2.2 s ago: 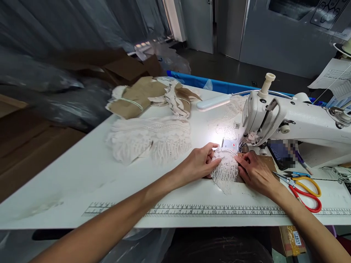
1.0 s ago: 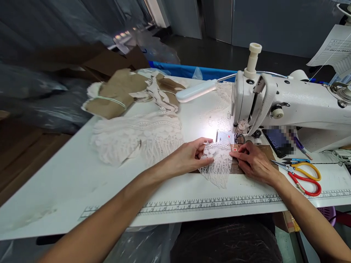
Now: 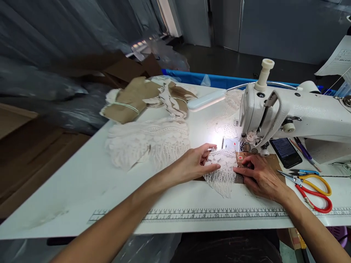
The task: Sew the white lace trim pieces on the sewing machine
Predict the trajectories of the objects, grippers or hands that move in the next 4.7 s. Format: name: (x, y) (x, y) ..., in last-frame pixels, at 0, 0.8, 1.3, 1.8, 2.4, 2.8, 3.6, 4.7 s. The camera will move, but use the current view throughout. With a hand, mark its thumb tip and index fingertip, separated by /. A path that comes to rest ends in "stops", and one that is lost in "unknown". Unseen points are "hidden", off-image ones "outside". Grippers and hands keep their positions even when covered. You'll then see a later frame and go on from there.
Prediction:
white lace trim piece: (222, 169) (225, 172) (230, 172) (233, 167) (234, 165) (234, 165) (235, 163) (233, 150)
left hand: (221, 164)/(218, 149) (223, 156)/(227, 153) (233, 164)/(236, 159) (233, 161)/(237, 152) (234, 160)/(238, 152) (234, 161)/(238, 153) (235, 165)/(234, 160) (230, 146)/(232, 138)
right hand: (245, 175)/(233, 170) (244, 175)/(233, 169) (244, 173)/(234, 167) (246, 170)/(236, 161) (247, 168)/(237, 161) (248, 167)/(238, 161) (247, 166)/(238, 159) (254, 160)/(246, 152)

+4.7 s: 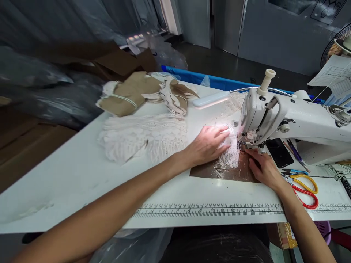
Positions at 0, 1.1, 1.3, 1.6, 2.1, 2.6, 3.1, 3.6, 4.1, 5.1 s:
white lace trim piece: (230, 149) (232, 152) (231, 150) (232, 148) (230, 149) (232, 150) (230, 149) (229, 145) (228, 143) (227, 139)
left hand: (229, 145)/(230, 137) (233, 152)/(233, 155) (233, 152)/(234, 153) (235, 160)/(234, 162) (233, 162)/(231, 166) (232, 162)/(230, 166) (230, 165)/(229, 169) (229, 168)/(230, 165) (229, 167)/(235, 158) (231, 164)/(235, 151)
right hand: (250, 159)/(243, 152) (241, 159)/(238, 157) (240, 167)/(233, 157) (241, 171)/(232, 166) (243, 173)/(233, 170) (242, 162)/(236, 153) (243, 166)/(233, 158) (242, 162)/(234, 153) (243, 163)/(235, 154) (251, 148)/(247, 154)

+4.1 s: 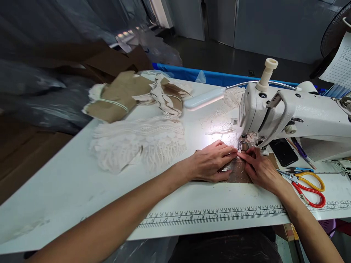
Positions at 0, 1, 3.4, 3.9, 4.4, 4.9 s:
white lace trim piece: (228, 143) (226, 139) (218, 144) (217, 144) (220, 146) (218, 150)
left hand: (230, 169)/(237, 159) (232, 166)/(236, 152) (214, 137)/(220, 130) (213, 135)/(220, 130) (208, 136)/(210, 141) (206, 151)/(201, 155)
right hand: (246, 163)/(236, 154) (253, 147)/(249, 154) unknown

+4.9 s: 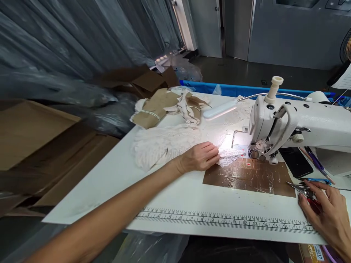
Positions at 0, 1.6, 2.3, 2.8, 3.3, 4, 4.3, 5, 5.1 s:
white lace trim piece: (229, 156) (236, 142) (235, 143) (237, 128) (226, 128) stops
white lace trim piece: (182, 139) (182, 139) (182, 139) (182, 139) (182, 139) (159, 147) (160, 147) (176, 203) (220, 216)
red-handled scissors: (313, 200) (321, 202) stops
left hand: (219, 156)/(214, 160) (229, 141)/(229, 135) (226, 141)/(225, 128) (238, 133)/(237, 137) (197, 136)/(201, 128) (193, 149)/(186, 153) (193, 151)/(187, 155) (208, 161)/(200, 171) (225, 178)/(215, 188)

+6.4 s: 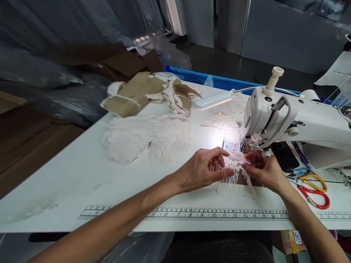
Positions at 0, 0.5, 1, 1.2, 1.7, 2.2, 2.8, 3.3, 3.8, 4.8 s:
white lace trim piece: (233, 171) (224, 173) (222, 171) (221, 171) (222, 174) (221, 174) (219, 174) (224, 176) (231, 167) (233, 165)
left hand: (234, 171)/(230, 160) (223, 165)/(223, 154) (222, 166)/(221, 154) (222, 165)/(221, 153) (219, 165)/(220, 151) (221, 163)/(219, 151) (217, 155)/(217, 151) (229, 167)/(232, 163) (236, 161)/(238, 154) (237, 161)/(239, 155)
right hand: (243, 165)/(243, 160) (244, 167)/(236, 158) (239, 168)/(233, 157) (240, 168)/(233, 157) (243, 180)/(229, 171) (245, 178)/(230, 171) (243, 179)/(230, 171) (242, 180)/(230, 171) (245, 171)/(236, 162) (245, 169)/(237, 161)

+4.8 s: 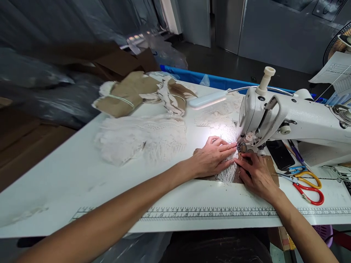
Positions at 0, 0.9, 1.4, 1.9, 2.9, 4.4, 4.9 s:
white lace trim piece: (230, 164) (230, 165) (232, 161) (231, 159) (229, 155) (230, 150) (228, 146)
right hand: (241, 168)/(233, 160) (241, 167)/(234, 159) (240, 163)/(236, 153) (255, 165)/(248, 155) (239, 167)/(233, 162) (244, 166)/(233, 161) (243, 162)/(235, 153)

